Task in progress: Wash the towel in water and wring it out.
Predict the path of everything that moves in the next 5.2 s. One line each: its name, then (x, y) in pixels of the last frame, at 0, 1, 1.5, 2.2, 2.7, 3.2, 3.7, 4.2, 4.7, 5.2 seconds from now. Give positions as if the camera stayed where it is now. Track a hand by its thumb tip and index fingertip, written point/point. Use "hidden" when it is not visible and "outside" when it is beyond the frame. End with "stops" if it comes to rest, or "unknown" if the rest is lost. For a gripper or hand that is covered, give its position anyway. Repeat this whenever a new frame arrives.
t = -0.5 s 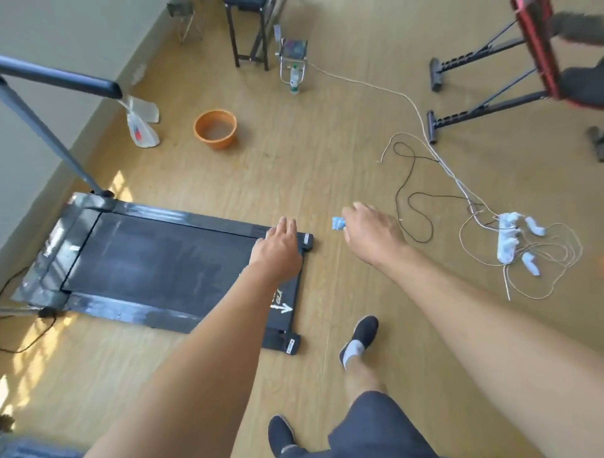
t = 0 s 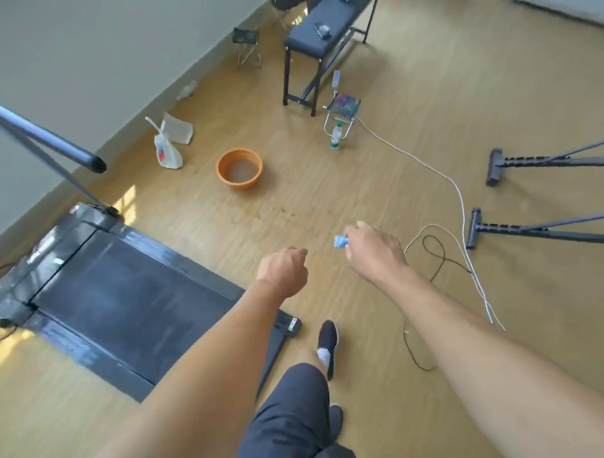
small blue towel: (341, 242) (242, 99) (239, 154) (232, 171) (235, 170) stops
left hand: (294, 263)/(300, 257) (238, 137)/(234, 140) (239, 165)/(234, 165) (234, 175)/(231, 176) (233, 176)/(231, 176) (237, 173)/(234, 173) (228, 168)/(230, 171) (233, 177)/(237, 176) (231, 178)/(234, 182) (234, 172)/(238, 173)
right hand: (353, 241)/(352, 238) (242, 91)/(243, 97) (236, 149)/(236, 153) (236, 171)/(233, 170) (240, 166)/(240, 164) (240, 166)/(240, 160) (243, 172)/(241, 169) (232, 170)/(235, 171) stops

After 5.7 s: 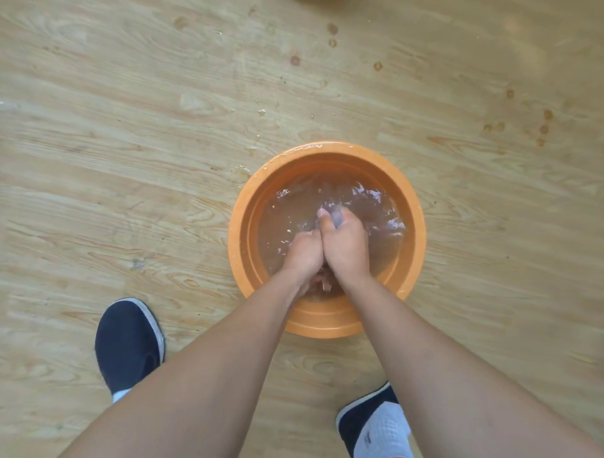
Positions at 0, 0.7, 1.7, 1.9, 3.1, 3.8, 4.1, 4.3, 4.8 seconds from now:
small blue towel: (333, 219) (325, 226) (333, 240) (328, 250) (305, 226) (336, 248) (289, 274) (335, 253) (326, 271)
left hand: (321, 225)/(333, 248) (314, 221)/(330, 239) (307, 227)/(310, 225) (290, 223)/(298, 225) (283, 182)/(323, 206) (295, 207)/(328, 214) (282, 246)/(322, 245) (304, 252)/(339, 249) (290, 252)/(310, 245)
right hand: (324, 211)/(329, 229) (311, 218)/(316, 225) (333, 208)/(331, 223) (330, 209)/(323, 223) (325, 231)/(312, 210) (294, 197)/(284, 205) (407, 213)/(324, 220) (361, 230)/(307, 236) (267, 227)/(289, 224)

